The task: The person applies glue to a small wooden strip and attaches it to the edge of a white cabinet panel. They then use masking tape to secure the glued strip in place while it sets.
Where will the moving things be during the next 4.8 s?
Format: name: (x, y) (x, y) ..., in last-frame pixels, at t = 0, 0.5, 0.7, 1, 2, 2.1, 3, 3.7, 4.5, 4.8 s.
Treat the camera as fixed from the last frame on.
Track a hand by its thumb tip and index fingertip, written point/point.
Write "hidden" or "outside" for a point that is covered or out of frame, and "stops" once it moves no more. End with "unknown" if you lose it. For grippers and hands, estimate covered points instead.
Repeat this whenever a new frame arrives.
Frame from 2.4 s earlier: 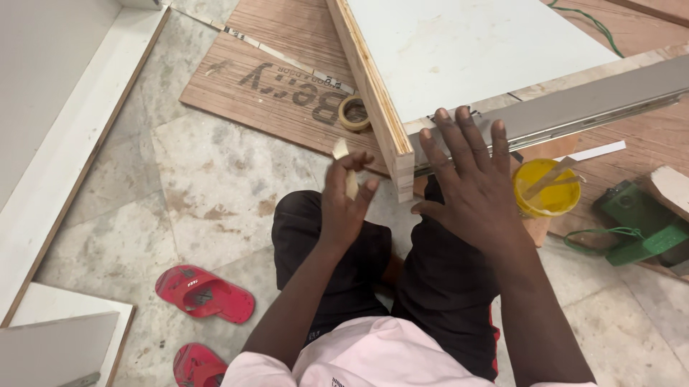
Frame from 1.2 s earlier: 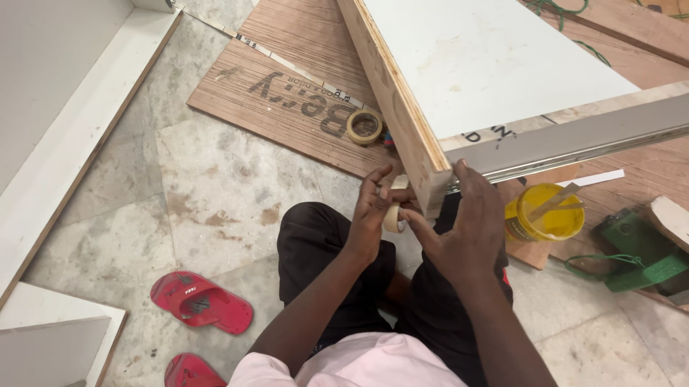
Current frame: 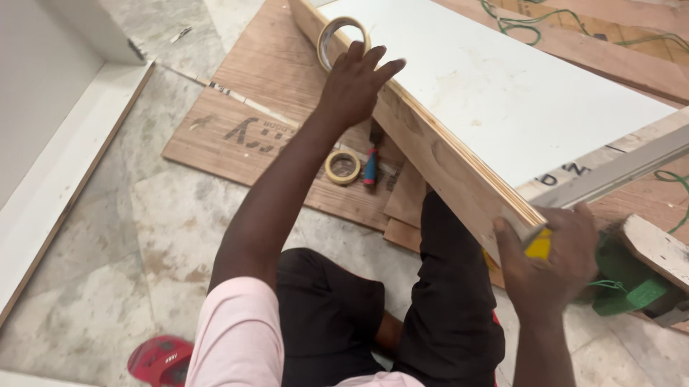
white cabinet drawer with plywood front: (506, 108) (542, 130) (507, 116) (491, 104) (497, 101) (496, 99) (508, 88) (477, 101) (421, 146) (416, 147)
masking tape roll: (343, 44) (387, 37) (365, 60) (381, 83) (429, 89) (427, 90) (323, 80) (267, 188) (386, 209) (413, 204)
left hand: (370, 88)/(394, 64) (393, 92)/(396, 81) (381, 110)/(381, 96) (398, 137)/(396, 124) (444, 151)/(442, 130) (444, 150)/(442, 129) (352, 152)/(354, 116) (308, 220)/(292, 211) (432, 255)/(411, 250) (463, 245)/(439, 244)
right hand: (495, 218)/(531, 217) (653, 282)/outside (674, 250)/outside (643, 222)/(662, 211) (663, 204)/(688, 193) (646, 195)/(676, 181) (501, 156)/(524, 142) (545, 142)/(550, 130) (565, 122)/(571, 102) (561, 117)/(569, 89)

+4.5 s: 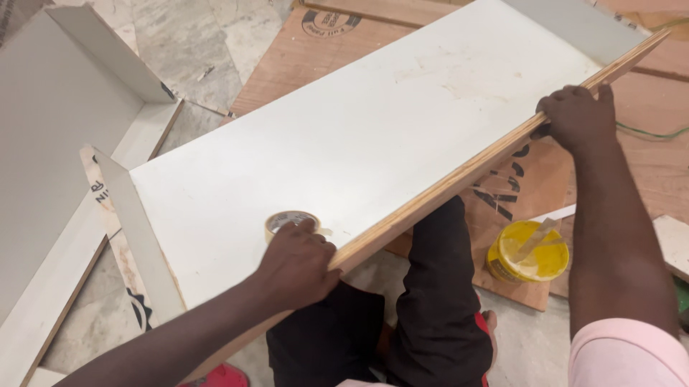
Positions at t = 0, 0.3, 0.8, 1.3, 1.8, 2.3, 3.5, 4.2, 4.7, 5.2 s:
white cabinet drawer with plywood front: (361, 167) (349, 168) (376, 170) (377, 184) (373, 192) (346, 190) (346, 204) (360, 209) (343, 212) (349, 206)
masking tape roll: (293, 228) (316, 224) (391, 201) (414, 218) (296, 304) (296, 321) (298, 308) (303, 280) (286, 279) (274, 283)
left hand: (337, 273)/(318, 267) (366, 264)/(344, 262) (460, 239)/(439, 231) (508, 250)/(465, 242) outside/(314, 363) outside/(315, 374) (333, 385)/(319, 349) (333, 339)/(320, 310) (310, 328)/(300, 302) (297, 337)/(285, 314)
right hand: (540, 133)/(545, 111) (528, 129)/(533, 99) (520, 144)/(516, 115) (481, 174)/(494, 152) (486, 178)/(489, 155) (446, 156)/(446, 130) (415, 171)/(426, 148) (468, 298)/(461, 276) (433, 301)/(428, 276) (456, 274)/(459, 271)

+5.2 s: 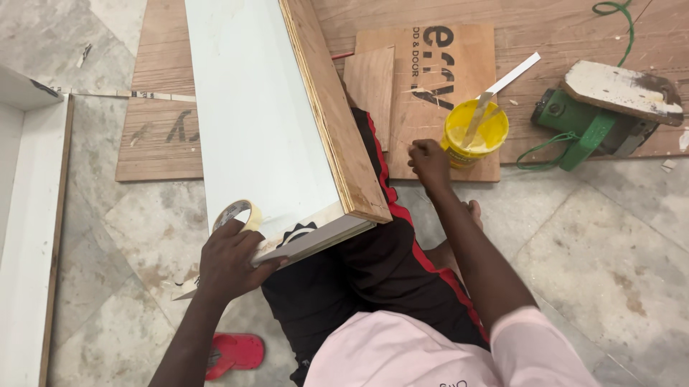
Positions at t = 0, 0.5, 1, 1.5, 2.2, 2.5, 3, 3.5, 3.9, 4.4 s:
white cabinet drawer with plywood front: (280, 113) (275, 110) (268, 100) (264, 100) (265, 106) (275, 99) (277, 94) (278, 85) (278, 84) (284, 94)
masking tape roll: (237, 220) (238, 216) (236, 218) (228, 222) (232, 228) (239, 217) (248, 210) (261, 198) (278, 185) (280, 182)
white edge strip with printed back: (508, 77) (508, 77) (508, 77) (508, 77) (508, 77) (510, 69) outside outside (573, 11) (549, 22)
left hand: (283, 258)/(262, 244) (283, 258)/(261, 243) (279, 260)/(258, 244) (272, 264)/(255, 247) (254, 262)/(253, 258) (262, 258)/(264, 249) (292, 261)/(272, 245) (306, 245)/(292, 223) (323, 234)/(303, 214) (330, 227)/(311, 203)
right hand: (408, 149)/(410, 146) (393, 151)/(405, 152) (388, 136)/(394, 141) (527, 126)/(526, 118) (546, 62)/(540, 48) (496, 96)/(493, 91) (547, 15)/(549, 10) (576, 19)/(583, 17) outside outside

